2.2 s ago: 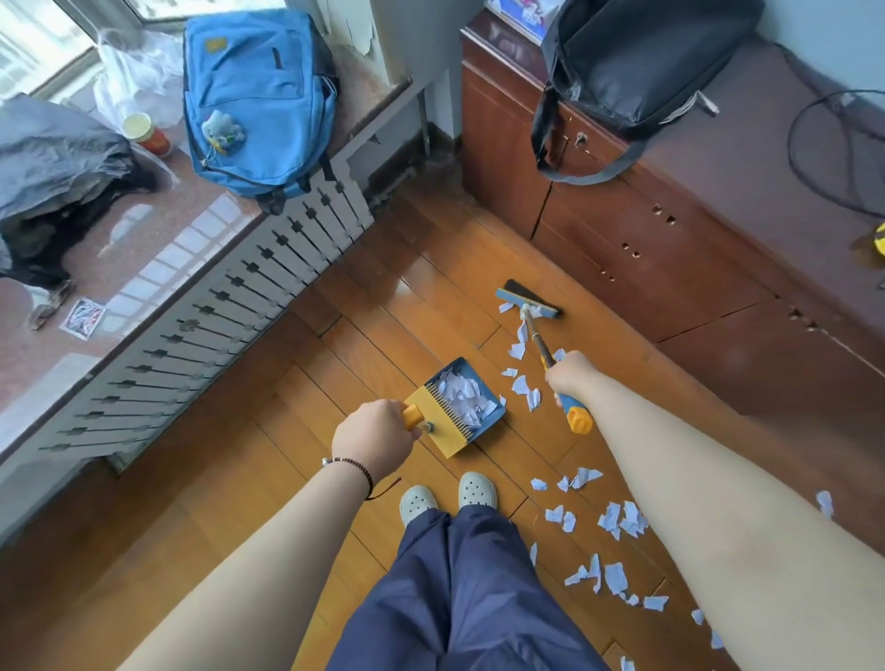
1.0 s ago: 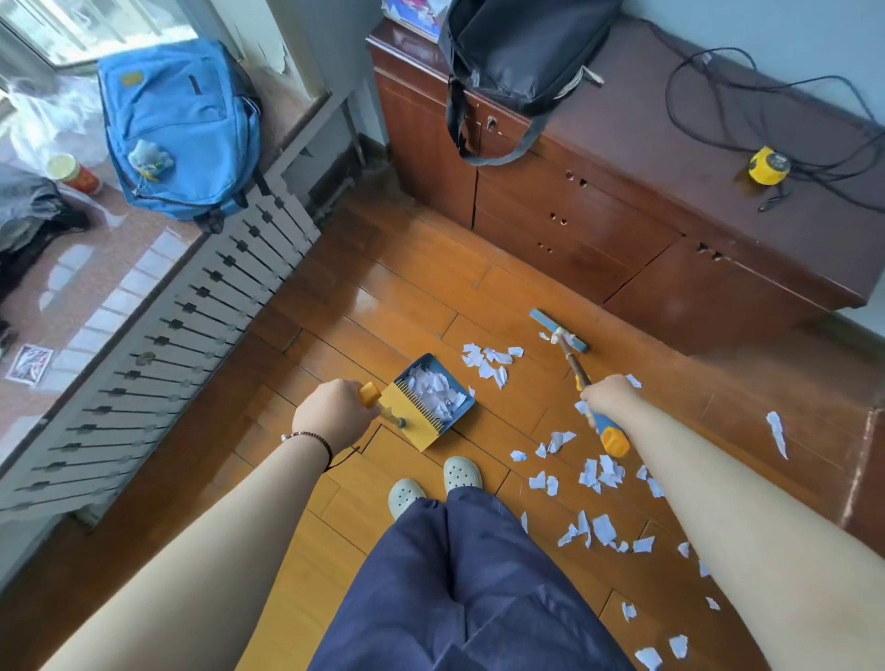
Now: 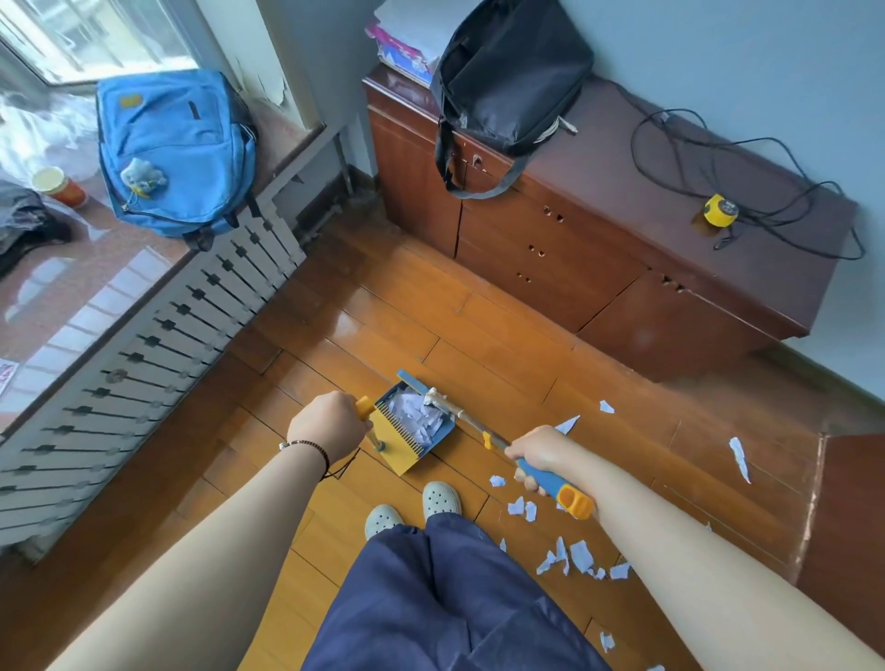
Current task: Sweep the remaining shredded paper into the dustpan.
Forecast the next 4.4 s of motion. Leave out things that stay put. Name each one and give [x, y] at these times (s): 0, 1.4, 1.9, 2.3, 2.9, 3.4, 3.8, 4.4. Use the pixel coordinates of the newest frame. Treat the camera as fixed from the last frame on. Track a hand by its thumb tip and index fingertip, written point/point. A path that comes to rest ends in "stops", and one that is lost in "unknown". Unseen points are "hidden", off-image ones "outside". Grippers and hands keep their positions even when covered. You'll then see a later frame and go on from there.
blue and yellow long-handled dustpan: [404, 426] [398, 446] [375, 455] [363, 451] [351, 450] [338, 450] stops
broom with blue and orange grip: [481, 433] [462, 427] [465, 404] [439, 401] [424, 388] [419, 368] [406, 383] [399, 408]
pile of shredded white paper: [418, 416] [409, 423] [383, 430] [383, 430] [383, 430] [383, 430] [383, 430] [374, 431]
left hand: [369, 415]/[352, 427] [343, 450]/[328, 465] [312, 467]/[299, 489] [306, 466]/[296, 489] [299, 458]/[287, 477] [295, 458]/[284, 476] [294, 456]/[283, 472] [285, 459]/[273, 478]
right hand: [511, 454]/[510, 463] [491, 455]/[490, 462] [494, 436]/[490, 438] [462, 421]/[463, 428] [457, 405]/[466, 420] [452, 380]/[461, 393] [423, 405]/[425, 407] [433, 417]/[437, 423]

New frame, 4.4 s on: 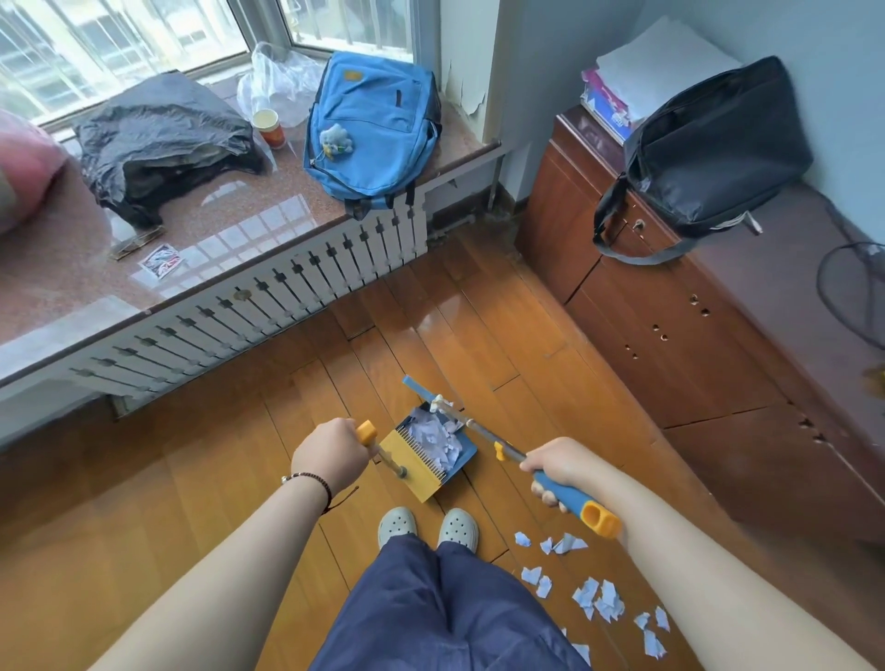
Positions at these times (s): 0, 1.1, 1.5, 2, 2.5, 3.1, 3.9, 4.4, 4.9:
blue and yellow long-handled dustpan: [422, 452] [391, 501] [344, 592] outside outside outside outside outside outside
broom with blue and orange grip: [495, 441] [451, 511] [421, 597] outside outside outside outside outside outside
pile of shredded white paper: [434, 439] [408, 461] [396, 501] [387, 559] [424, 641] outside outside outside outside
left hand: [374, 440]/[359, 452] [351, 491]/[334, 509] [292, 579]/[267, 604] outside outside outside outside outside outside
right hand: [527, 466]/[525, 472] [463, 542]/[470, 545] [441, 627]/[440, 637] outside outside outside outside outside outside

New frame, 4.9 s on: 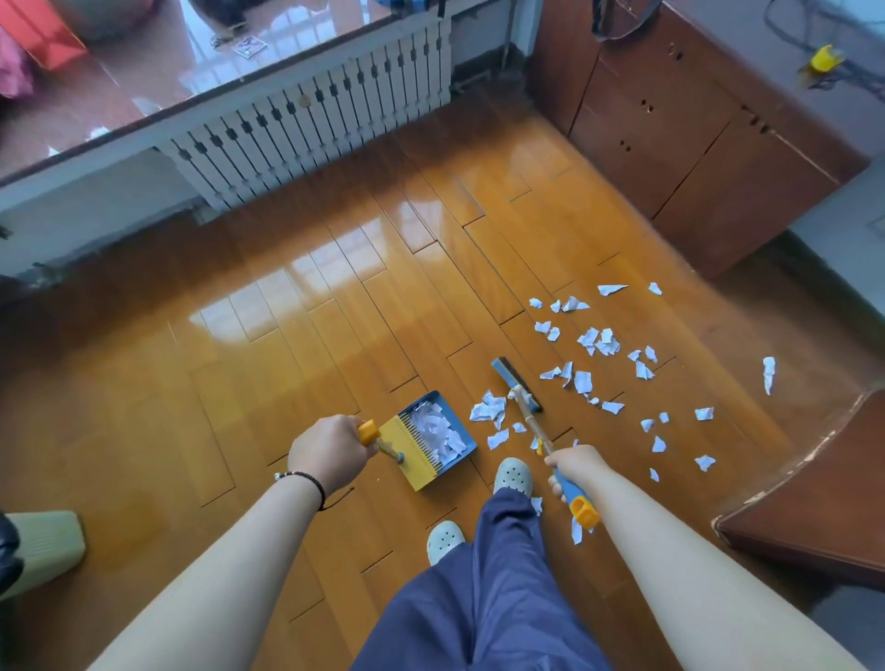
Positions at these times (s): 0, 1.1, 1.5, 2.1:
blue and yellow long-handled dustpan: [420, 443] [418, 458] [452, 468] [493, 491]
broom with blue and orange grip: [536, 433] [548, 460] [546, 477] [583, 512]
pile of shredded white paper: [437, 430] [437, 430] [465, 457] [502, 477]
left hand: [372, 439]/[365, 445] [369, 460]/[355, 470] [424, 466]/[415, 467] [457, 489]/[447, 490]
right hand: [551, 467]/[553, 471] [572, 495]/[571, 503] [558, 513]/[558, 519] [614, 557]/[605, 562]

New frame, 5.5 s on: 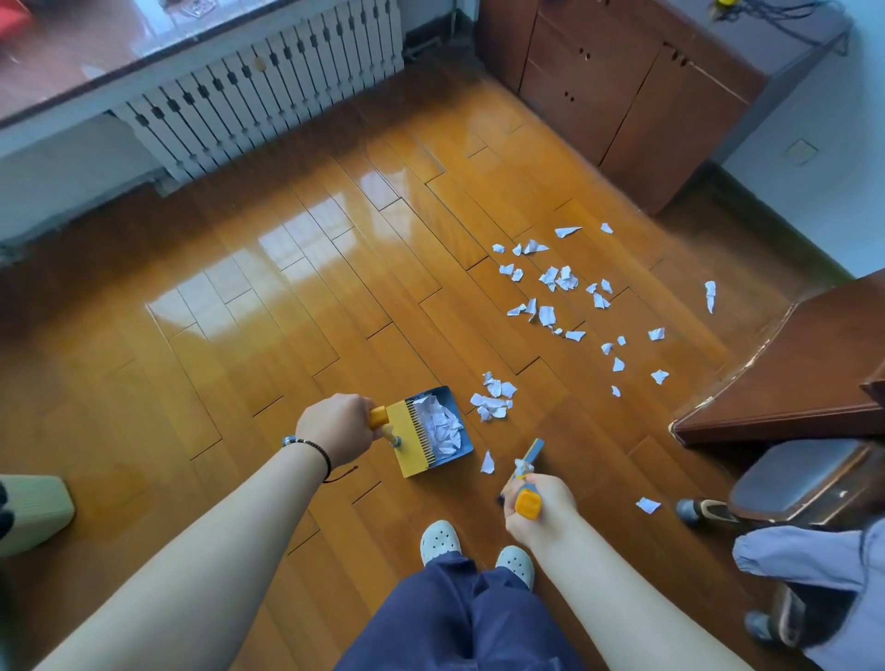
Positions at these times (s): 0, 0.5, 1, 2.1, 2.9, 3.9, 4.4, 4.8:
blue and yellow long-handled dustpan: [420, 433] [409, 438] [431, 435] [489, 388] [470, 414] [466, 417] [538, 319] [576, 262]
broom with blue and orange grip: hidden hidden [532, 416] [547, 397] [524, 422] [522, 426] [614, 316] [648, 273]
pile of shredded white paper: [437, 423] [437, 423] [449, 426] [499, 370] [481, 397] [480, 403] [557, 300] [595, 241]
left hand: [380, 424]/[370, 420] [366, 428]/[356, 427] [385, 427]/[374, 435] [453, 375]/[447, 385] [430, 406]/[423, 417] [429, 403]/[416, 417] [496, 307]/[486, 317] [539, 249]/[534, 258]

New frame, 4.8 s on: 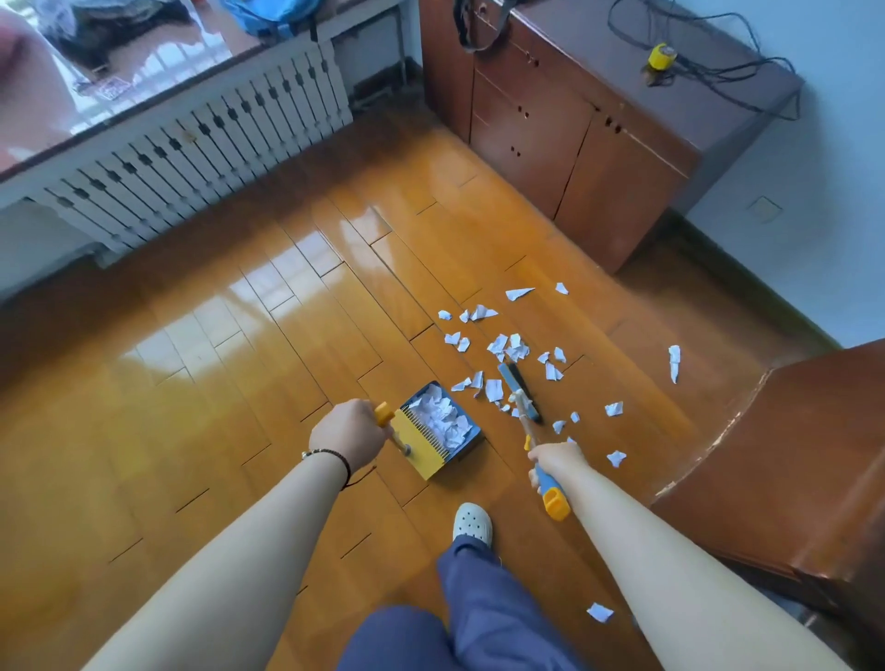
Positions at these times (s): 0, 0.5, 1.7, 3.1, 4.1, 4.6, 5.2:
blue and yellow long-handled dustpan: [429, 433] [442, 419] [396, 452] [385, 337] [380, 294] [425, 285] [443, 291]
broom with blue and orange grip: [528, 429] [523, 430] [491, 468] [491, 311] [470, 287] [528, 290] [504, 317]
pile of shredded white paper: [441, 418] [458, 403] [413, 439] [399, 330] [450, 299] stops
left hand: [385, 419]/[375, 433] [398, 403]/[388, 415] [346, 448]/[338, 450] [341, 331]/[331, 343] [342, 279]/[330, 286] [396, 272]/[386, 275] [423, 270]/[412, 271]
right hand: [533, 461]/[535, 465] [552, 457]/[548, 460] [482, 507]/[489, 510] [500, 333]/[503, 339] [494, 313]/[495, 312] [535, 318]/[538, 326] [499, 340]/[500, 345]

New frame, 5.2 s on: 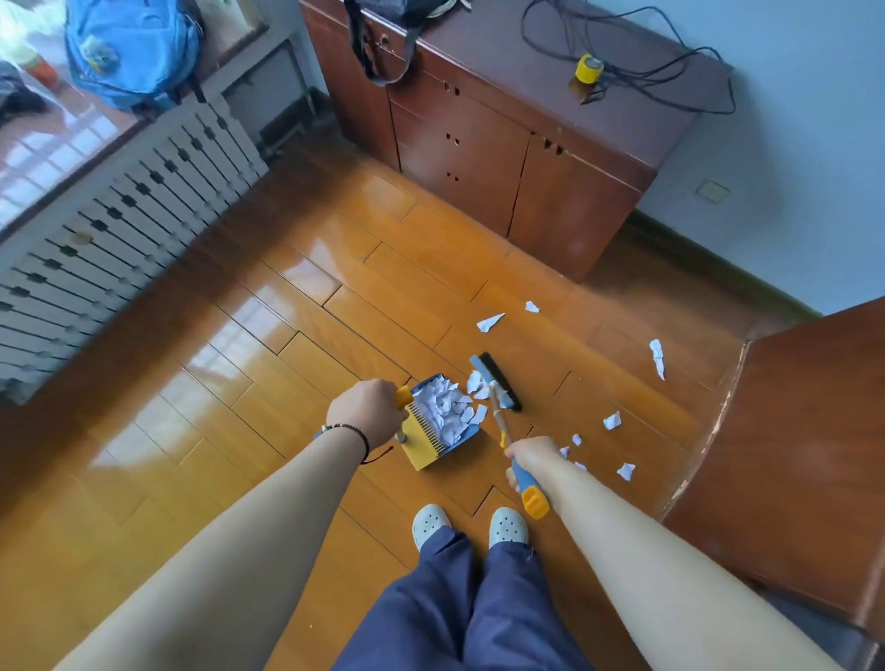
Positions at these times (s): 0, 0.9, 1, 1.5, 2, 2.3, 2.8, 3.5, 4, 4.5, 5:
blue and yellow long-handled dustpan: [431, 425] [410, 433] [408, 434] [430, 411] [470, 357] [472, 343] [480, 343] [480, 354] [481, 363] [469, 373] [463, 393]
broom with blue and orange grip: [503, 429] [490, 431] [495, 428] [527, 391] [585, 302] [583, 285] [552, 322] [563, 357] [576, 366] [572, 356] [508, 416]
pile of shredded white paper: [445, 411] [423, 415] [422, 413] [440, 390] [476, 346] [480, 343] [480, 343] [480, 343] [487, 348] [483, 356] [472, 379]
left hand: [403, 407]/[389, 409] [364, 425]/[353, 439] [365, 427]/[353, 441] [388, 407]/[375, 422] [437, 359]/[425, 371] [446, 349]/[435, 358] [449, 346]/[439, 355] [453, 353]/[442, 360] [451, 357]/[440, 365] [436, 378]/[424, 387] [436, 388]/[422, 396]
right hand: [505, 460]/[508, 465] [508, 457]/[508, 464] [514, 453]/[512, 458] [544, 425]/[541, 426] [592, 326]/[593, 333] [589, 301]/[592, 308] [568, 344]/[568, 347] [589, 381]/[590, 383] [608, 387]/[608, 396] [594, 381]/[594, 387] [526, 448]/[529, 451]

